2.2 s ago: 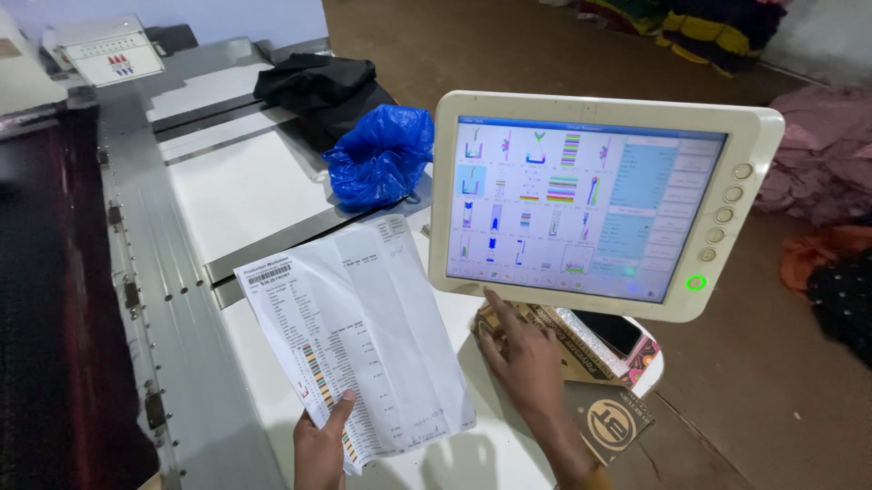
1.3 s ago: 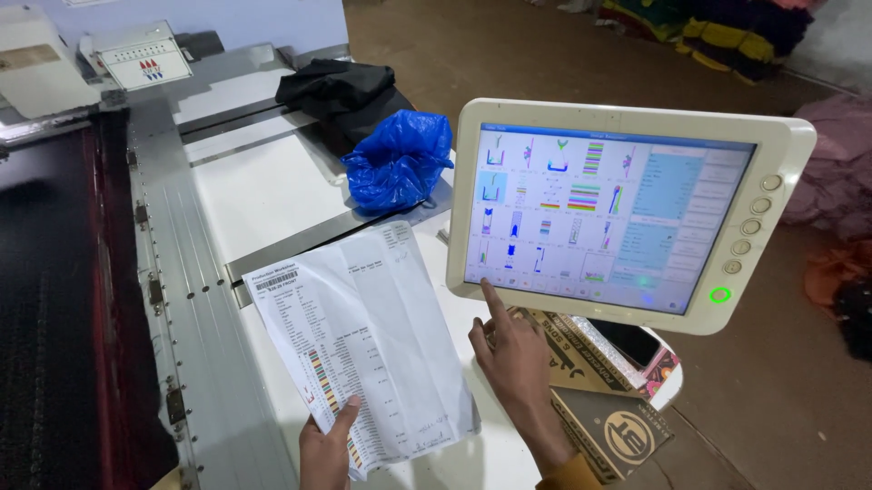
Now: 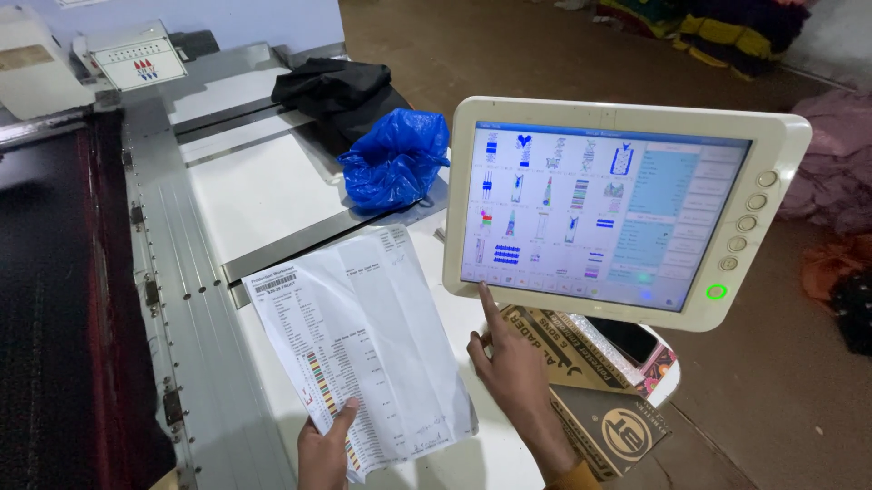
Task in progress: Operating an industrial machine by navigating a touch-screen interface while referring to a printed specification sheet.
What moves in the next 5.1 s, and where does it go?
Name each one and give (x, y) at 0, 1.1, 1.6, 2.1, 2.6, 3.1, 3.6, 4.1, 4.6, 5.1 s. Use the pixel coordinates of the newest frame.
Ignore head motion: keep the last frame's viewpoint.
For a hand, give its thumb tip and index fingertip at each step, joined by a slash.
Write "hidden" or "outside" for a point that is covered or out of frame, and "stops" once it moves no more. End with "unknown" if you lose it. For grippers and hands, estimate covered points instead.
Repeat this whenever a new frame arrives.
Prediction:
printed specification sheet: (362, 350) (367, 352) (370, 352) (370, 351) (372, 346) (389, 342) (371, 344) (355, 348) stops
left hand: (356, 401)/(351, 398) (359, 401)/(355, 405) (363, 401)/(358, 403) (363, 400)/(358, 399) (365, 396)/(354, 402) (383, 392)/(370, 399) (367, 396)/(358, 398) (352, 401)/(343, 414) stops
right hand: (474, 339)/(485, 282) (474, 341)/(486, 282) (476, 344)/(489, 282) (476, 345)/(490, 282) (532, 341)/(542, 288) (643, 338)/(668, 301) (554, 345)/(569, 297) (474, 331)/(479, 281) stops

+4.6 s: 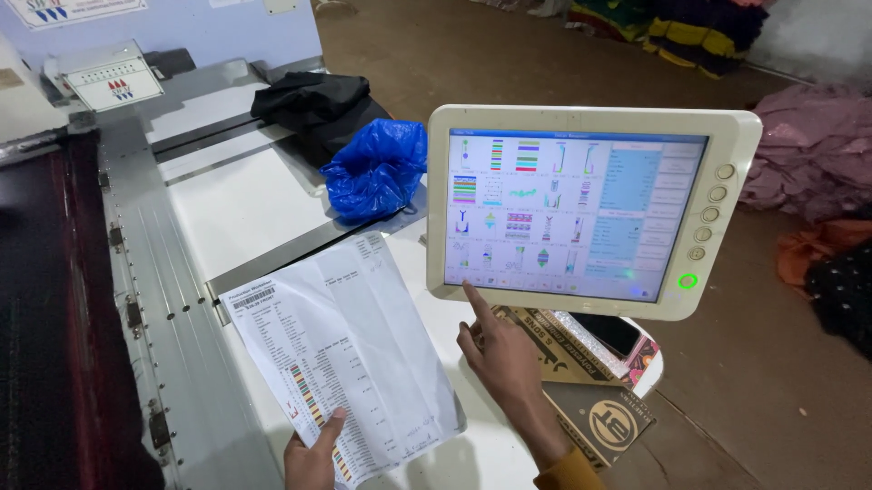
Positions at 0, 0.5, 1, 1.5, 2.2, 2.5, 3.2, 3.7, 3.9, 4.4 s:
printed specification sheet: (345, 357) (347, 356) (349, 353) (351, 353) (349, 351) (346, 349) (361, 348) stops
left hand: (343, 411)/(335, 421) (345, 409)/(337, 419) (346, 404)/(338, 417) (348, 403)/(341, 412) (348, 404)/(338, 424) (343, 401)/(333, 417) (356, 398)/(345, 409) (357, 406)/(351, 406) (355, 403)/(348, 403) (355, 398)/(346, 404)
right hand: (461, 329)/(468, 282) (462, 330)/(470, 282) (509, 318)/(530, 275) (523, 307)/(541, 270) (497, 330)/(506, 296) (480, 326)/(487, 281) (508, 338)/(512, 289) stops

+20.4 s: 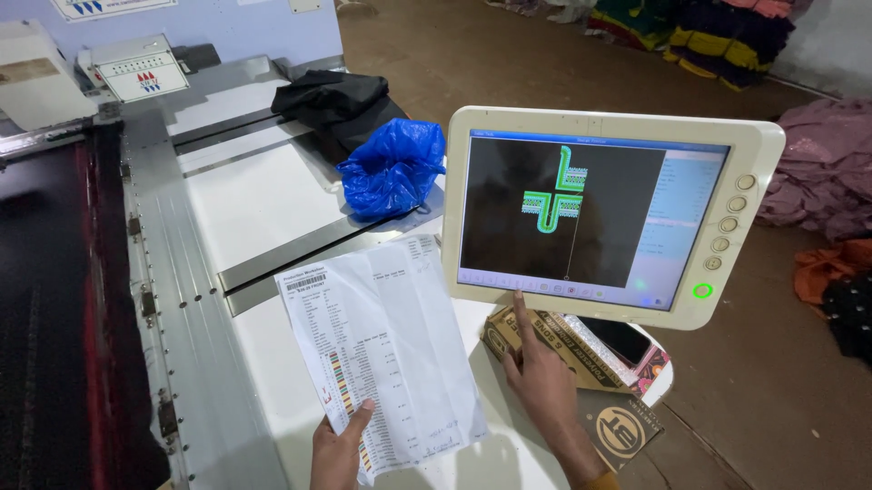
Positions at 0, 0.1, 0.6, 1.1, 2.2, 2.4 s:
right hand: (505, 355)/(524, 294) (505, 354)/(524, 293) (520, 340)/(536, 286) (515, 340)/(528, 287) (511, 350)/(520, 295) (511, 352)/(520, 295)

